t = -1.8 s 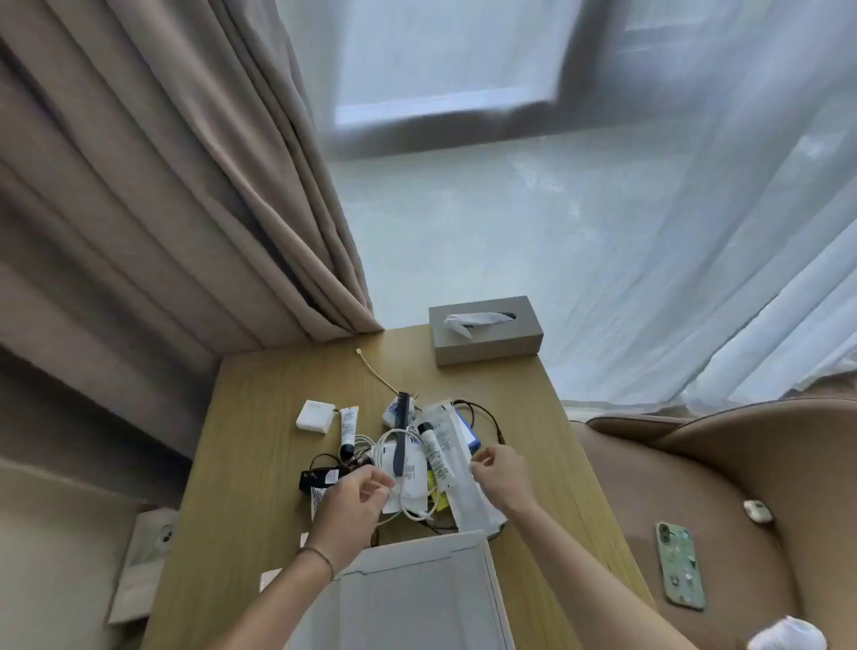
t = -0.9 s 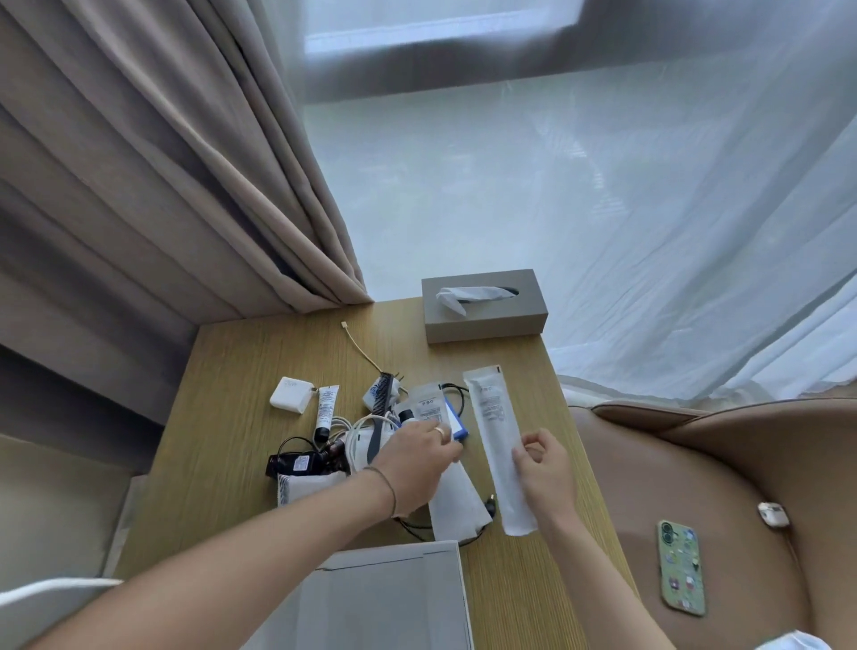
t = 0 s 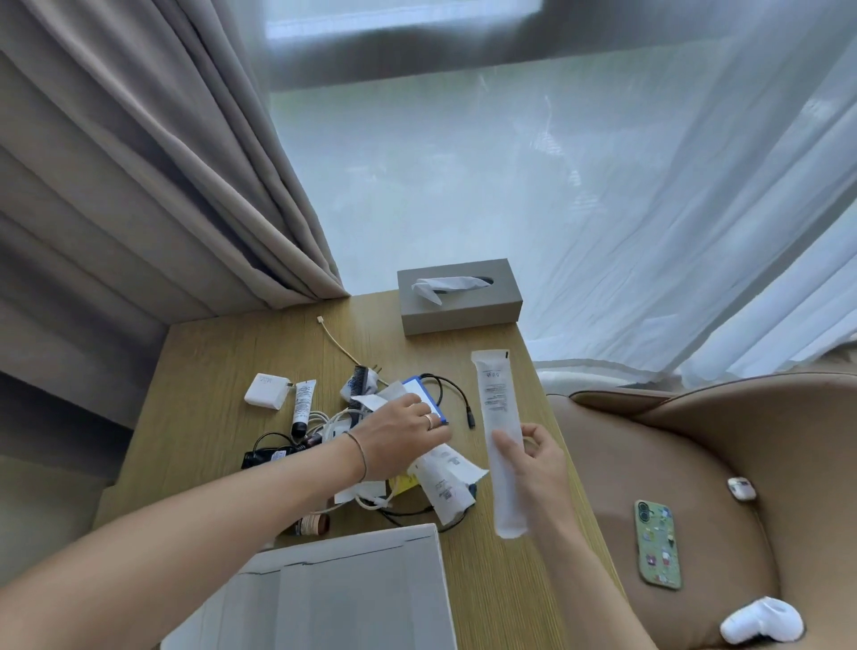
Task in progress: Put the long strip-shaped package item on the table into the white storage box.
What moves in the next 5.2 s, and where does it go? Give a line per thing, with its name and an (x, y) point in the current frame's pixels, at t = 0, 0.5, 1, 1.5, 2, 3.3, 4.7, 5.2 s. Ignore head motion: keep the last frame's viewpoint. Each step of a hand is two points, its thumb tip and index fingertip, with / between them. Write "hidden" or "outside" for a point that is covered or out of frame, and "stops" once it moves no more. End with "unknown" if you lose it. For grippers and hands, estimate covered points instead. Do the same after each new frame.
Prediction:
long white strip packet: (501, 442) (479, 458) (342, 585) outside outside outside stops
long white strip packet: (437, 448) (410, 420) (204, 492) (114, 566) (139, 627) outside outside outside
long white strip packet: (441, 487) (441, 487) (441, 487) (441, 487) (441, 487) (441, 487) (410, 453) (427, 435)
left hand: (412, 440)/(432, 438) (377, 411)/(377, 417) (200, 496)/(177, 500) (102, 555)/(83, 553) (110, 600)/(95, 591) outside/(354, 631) (324, 509)/(332, 507) (308, 487)/(322, 477)
right hand: (492, 431)/(503, 437) (463, 443)/(469, 414) (345, 569)/(343, 545) outside/(324, 633) outside (384, 601)/(383, 626) (428, 473)/(433, 439) (439, 452)/(447, 435)

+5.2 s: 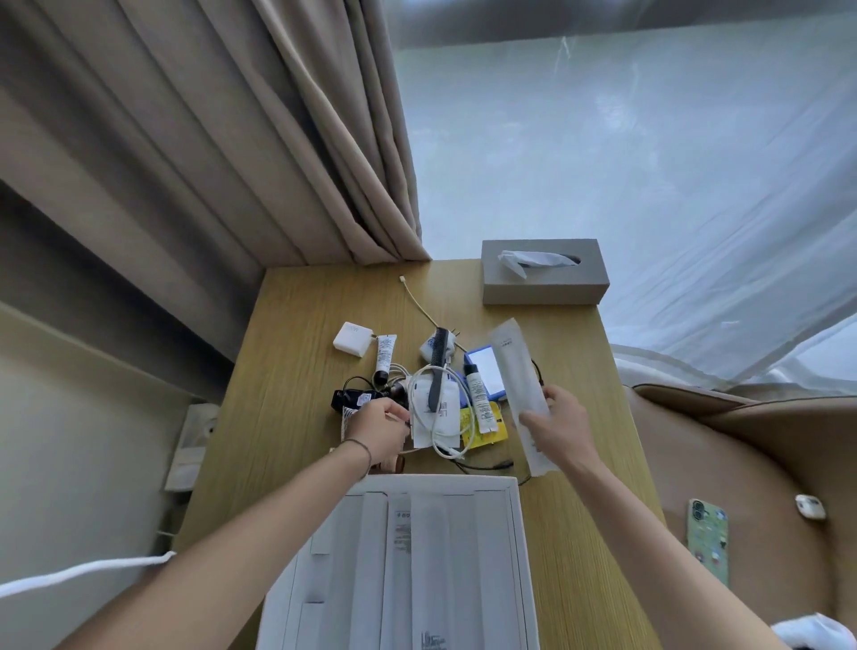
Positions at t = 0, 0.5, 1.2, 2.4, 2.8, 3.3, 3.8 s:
long white strip packet: (522, 397) (519, 400) (501, 404) (464, 576) (473, 597) stops
small white sachet: hidden (390, 426) (389, 400) (334, 504) (373, 552) (414, 569) (399, 611)
left hand: (395, 428)/(408, 422) (404, 387)/(407, 390) (383, 377)/(382, 387) (319, 481)/(315, 481) (351, 554)/(351, 492) (383, 562)/(395, 554) (394, 561)/(398, 565)
right hand: (518, 416)/(527, 403) (512, 417)/(520, 396) (487, 439)/(496, 414) (488, 598)/(482, 591) (467, 594)/(453, 586) (459, 567)/(446, 563) (480, 549)/(457, 537)

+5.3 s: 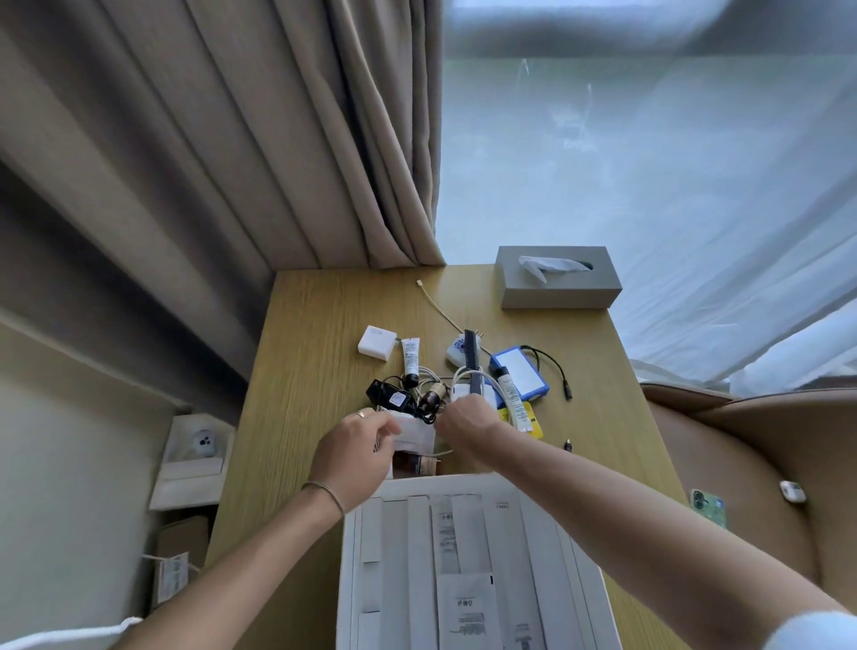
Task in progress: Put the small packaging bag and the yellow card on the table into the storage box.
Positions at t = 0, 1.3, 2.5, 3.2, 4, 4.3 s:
small white sachet: (471, 398) (488, 445) (455, 534) (465, 535) stops
pale pouch with striped edge: (408, 433) (397, 430) (361, 464) (487, 569) (516, 622) (505, 613)
left hand: (385, 433)/(398, 433) (385, 430)/(370, 431) (331, 446)/(324, 443) (479, 534)/(479, 556) (516, 559)/(523, 543) (508, 482)/(530, 474)
right hand: (457, 425)/(453, 429) (505, 421)/(500, 416) (464, 526)/(476, 530) (544, 511)/(554, 535) (532, 499)/(539, 515) (536, 428)/(532, 434)

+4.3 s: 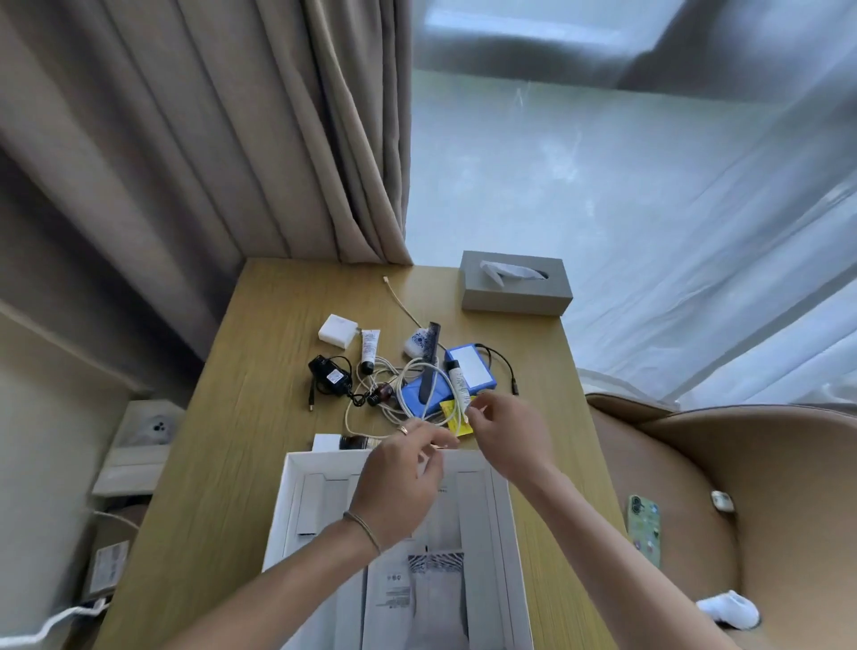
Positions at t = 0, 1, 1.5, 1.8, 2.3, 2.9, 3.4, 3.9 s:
white tube with black cap: (459, 389) (449, 377) (520, 409) (535, 424) (535, 441) (450, 481) (444, 502) (449, 515)
flat yellow packet: (457, 418) (457, 418) (457, 418) (482, 425) (495, 409) (375, 434) (366, 520) (393, 519)
left hand: (437, 451)/(458, 444) (411, 406)/(429, 404) (472, 408)/(481, 394) (469, 417)/(485, 402) (485, 401)/(483, 398) (365, 413)/(380, 407) (354, 516)/(372, 463) (382, 516)/(387, 489)
right hand: (472, 407)/(468, 414) (458, 389)/(457, 369) (522, 379)/(520, 368) (539, 395)/(536, 385) (538, 400)/(526, 402) (442, 466)/(455, 444) (435, 499)/(447, 479) (453, 501)/(455, 502)

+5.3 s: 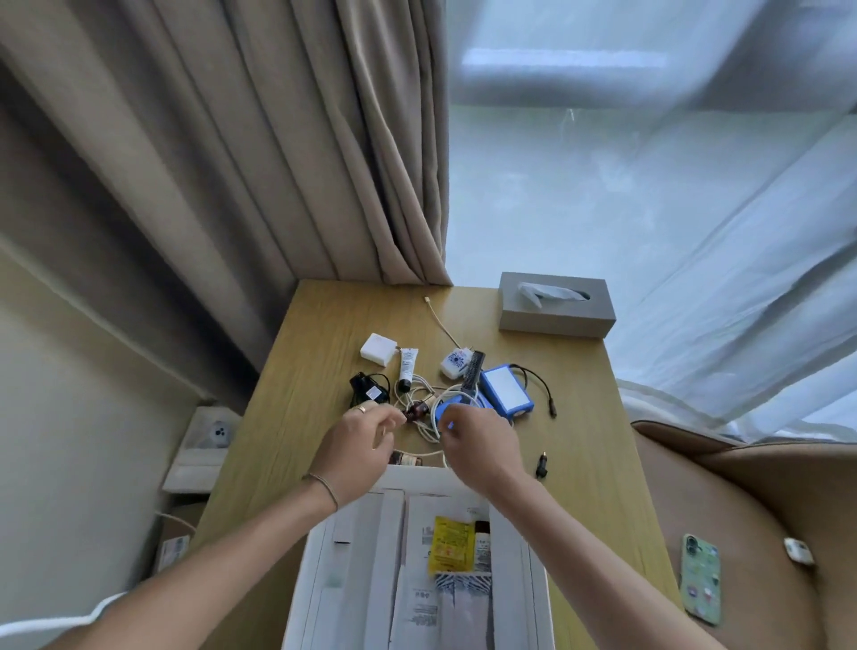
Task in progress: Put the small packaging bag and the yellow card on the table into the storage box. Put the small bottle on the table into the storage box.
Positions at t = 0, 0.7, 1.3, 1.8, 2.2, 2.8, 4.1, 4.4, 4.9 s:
small brown bottle: (416, 411) (413, 411) (431, 383) (446, 417) (440, 461) (456, 520) (465, 523) stops
small brown bottle: (407, 460) (407, 460) (402, 458) (402, 463) (386, 433) (382, 511) (450, 523) stops
left hand: (387, 433)/(404, 424) (368, 421)/(381, 421) (397, 459)/(411, 451) (398, 468)/(409, 457) (382, 440)/(392, 423) (389, 524)/(392, 510) (450, 512)/(449, 503) (440, 497)/(453, 490) (372, 403)/(387, 400)
right hand: (452, 424)/(443, 432) (418, 405)/(415, 393) (423, 394)/(426, 380) (435, 418)/(440, 412) (435, 464)/(433, 453) (451, 529)/(458, 523) (474, 531)/(475, 522) (469, 488)/(466, 482) (424, 402)/(414, 400)

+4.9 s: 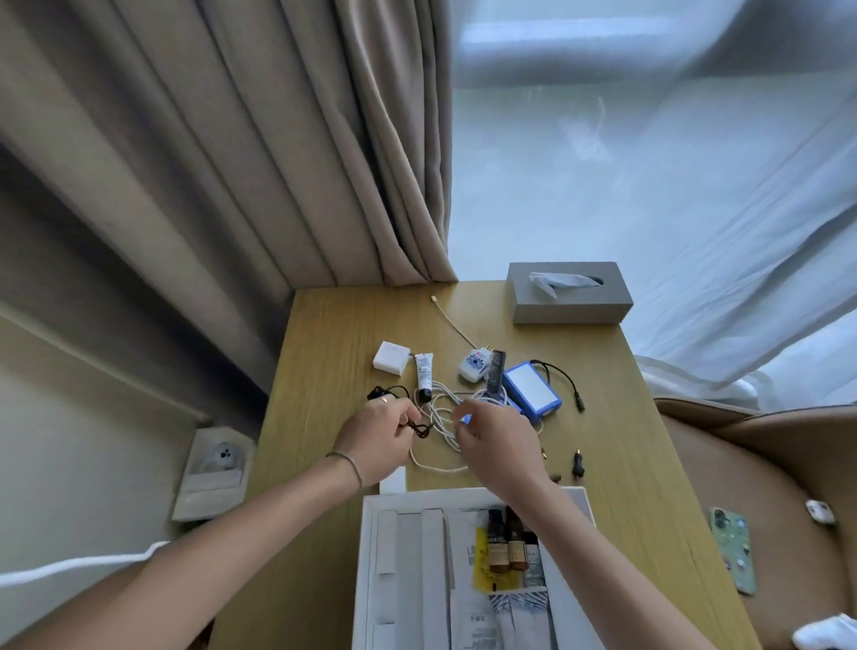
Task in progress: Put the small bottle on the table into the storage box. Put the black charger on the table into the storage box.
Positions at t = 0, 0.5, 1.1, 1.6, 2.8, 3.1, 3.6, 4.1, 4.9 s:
black charger with cord: (380, 395) (400, 411) (401, 397) (412, 419) (505, 537) (511, 538) (473, 591) (473, 604) (472, 601)
left hand: (404, 424)/(418, 418) (386, 415)/(404, 396) (409, 383)/(402, 383) (419, 407)/(410, 397) (491, 529)/(510, 540) (463, 578)/(475, 588) (421, 554)/(433, 553) (424, 536)/(438, 535) (380, 454)/(392, 448)
right hand: (463, 420)/(450, 418) (450, 412)/(441, 411) (439, 425)/(433, 433) (436, 448)/(436, 461) (520, 546)/(510, 524) (533, 526)/(516, 514) (475, 551)/(463, 557) (478, 557)/(471, 571) (453, 423)/(434, 422)

